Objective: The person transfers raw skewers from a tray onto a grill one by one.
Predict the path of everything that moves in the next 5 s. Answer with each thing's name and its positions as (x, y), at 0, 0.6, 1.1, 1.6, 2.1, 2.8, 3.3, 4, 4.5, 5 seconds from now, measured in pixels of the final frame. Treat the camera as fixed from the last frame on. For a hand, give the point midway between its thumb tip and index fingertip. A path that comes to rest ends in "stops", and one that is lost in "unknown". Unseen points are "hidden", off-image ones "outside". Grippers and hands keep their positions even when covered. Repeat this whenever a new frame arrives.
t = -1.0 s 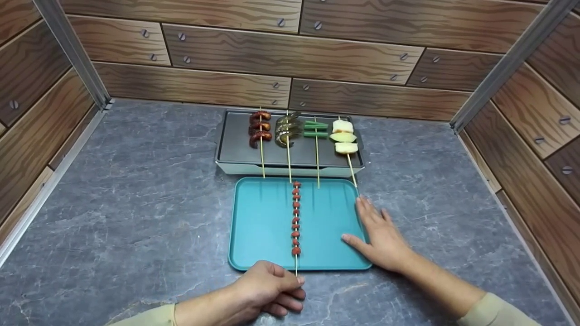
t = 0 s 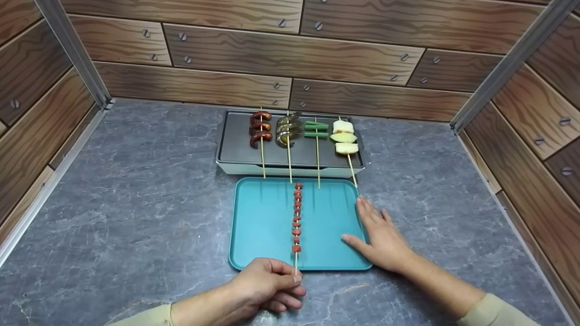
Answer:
skewer of small red meat pieces: (297, 224) (301, 221) (301, 205) (290, 176) (266, 148) (236, 123) (229, 122) (233, 129) (236, 136) (235, 139)
left hand: (311, 281) (310, 284) (310, 271) (304, 245) (285, 218) (257, 183) (248, 175) (248, 175) (248, 179) (248, 181)

